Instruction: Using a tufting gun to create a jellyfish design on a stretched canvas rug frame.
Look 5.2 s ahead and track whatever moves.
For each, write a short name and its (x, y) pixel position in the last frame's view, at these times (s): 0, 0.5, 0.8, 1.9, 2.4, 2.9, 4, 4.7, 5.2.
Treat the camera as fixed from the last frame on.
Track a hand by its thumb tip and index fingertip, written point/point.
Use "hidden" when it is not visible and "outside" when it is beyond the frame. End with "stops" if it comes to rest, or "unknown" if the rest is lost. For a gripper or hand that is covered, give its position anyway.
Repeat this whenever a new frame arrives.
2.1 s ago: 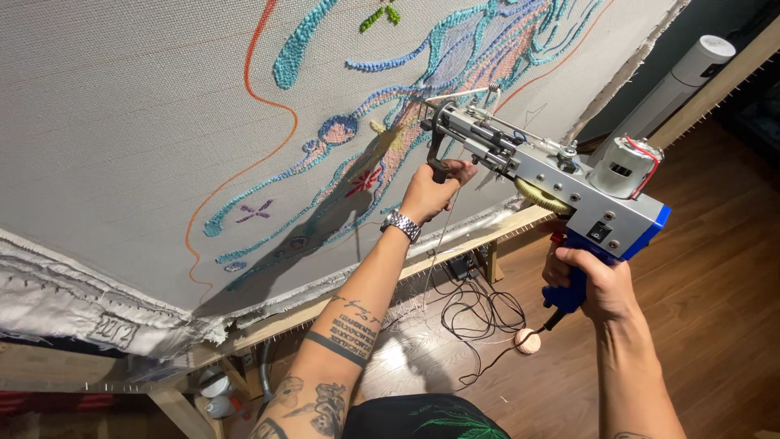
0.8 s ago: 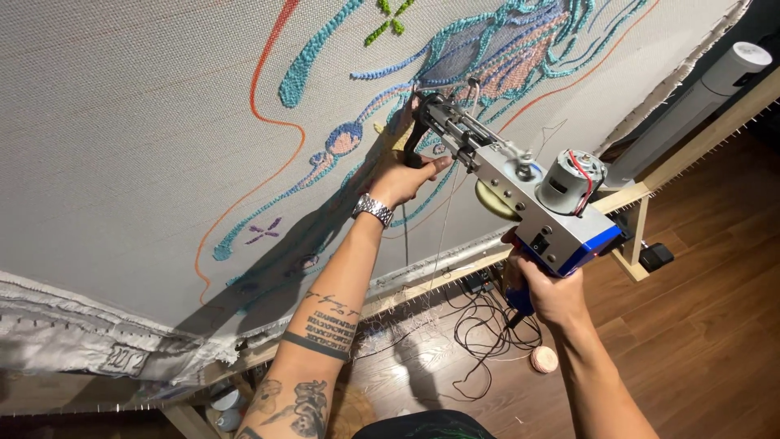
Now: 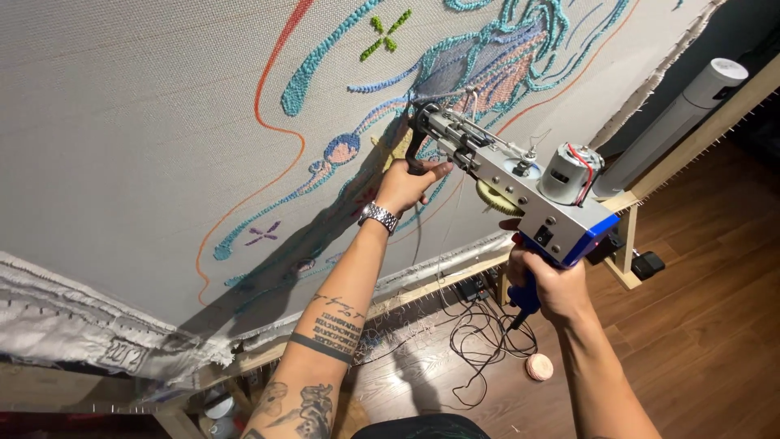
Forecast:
silver and blue tufting gun: (522, 198) (531, 198) (550, 205) (583, 212) (552, 218) (554, 219) (514, 204) (520, 201) (560, 212)
left hand: (448, 171)/(438, 168) (452, 171)/(442, 163) (468, 184)/(463, 175) (481, 195)/(481, 199) (466, 208)/(464, 210) (475, 207)/(469, 194) (458, 180)/(451, 172) (459, 171)/(457, 162) (475, 191)/(479, 198)
right hand: (511, 252)/(512, 253) (523, 257)/(523, 253) (543, 262)/(546, 261) (581, 278)/(574, 259) (549, 278)/(554, 287) (545, 278)/(550, 287) (513, 258)/(510, 247) (516, 253)/(512, 250) (564, 275)/(553, 254)

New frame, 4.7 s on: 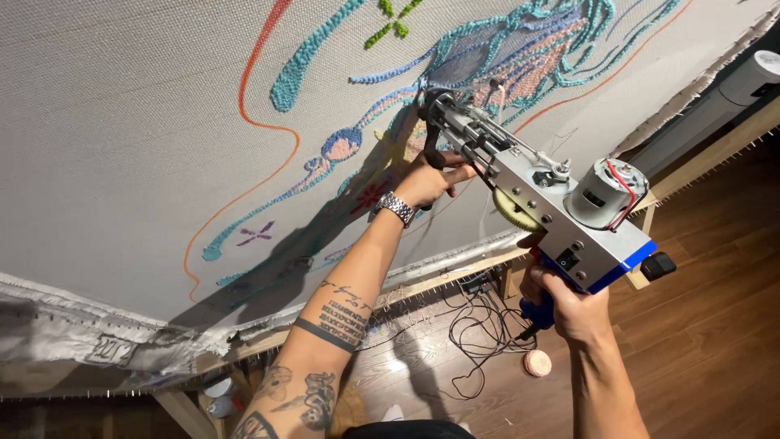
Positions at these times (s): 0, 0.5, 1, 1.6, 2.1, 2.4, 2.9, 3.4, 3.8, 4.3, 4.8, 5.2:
silver and blue tufting gun: (542, 210) (587, 227) (621, 245) (639, 257) (633, 264) (605, 263) (560, 250) (562, 257) (571, 257) (587, 259) stops
left hand: (476, 171)/(474, 160) (492, 197)/(496, 203) (510, 208)/(514, 196) (421, 124)/(415, 119) (422, 178)/(423, 180) (459, 203)/(453, 174) (454, 210)/(445, 203) (466, 218)/(467, 233) (471, 221)/(474, 236) (478, 230)/(472, 231) (480, 234)/(477, 236) (484, 233)/(482, 233)
right hand: (536, 271)/(531, 268) (587, 298)/(576, 273) (615, 323)/(604, 284) (628, 335)/(618, 301) (622, 343)/(607, 298) (606, 343)/(586, 295) (589, 329)/(588, 327) (573, 318)/(582, 327) (598, 309)/(598, 316) (598, 324)/(595, 312) (601, 322)/(597, 316) (603, 325)/(592, 319)

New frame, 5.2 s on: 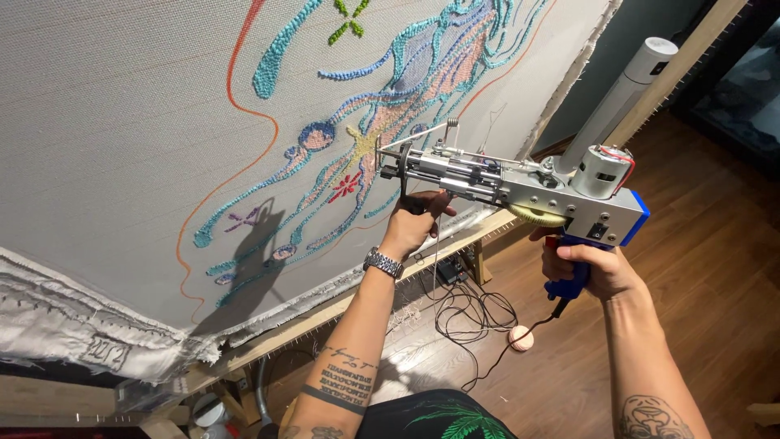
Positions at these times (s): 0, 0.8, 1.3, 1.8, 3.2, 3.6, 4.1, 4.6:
silver and blue tufting gun: (542, 199) (530, 182) (529, 183) (528, 179) (493, 170) (512, 176) (537, 188) (542, 193)
left hand: (450, 197)/(450, 200) (446, 171)/(444, 171) (447, 167)/(444, 170) (447, 164)/(443, 168) (425, 145)/(423, 145) (440, 162)/(427, 154) (463, 177)/(464, 181) (450, 187)/(447, 198)
right hand: (560, 252)/(551, 249) (529, 233)/(525, 230) (527, 233)/(522, 227) (526, 230)/(523, 224) (488, 220)/(488, 218) (507, 226)/(509, 224) (547, 249)/(539, 236) (558, 254)/(541, 235)

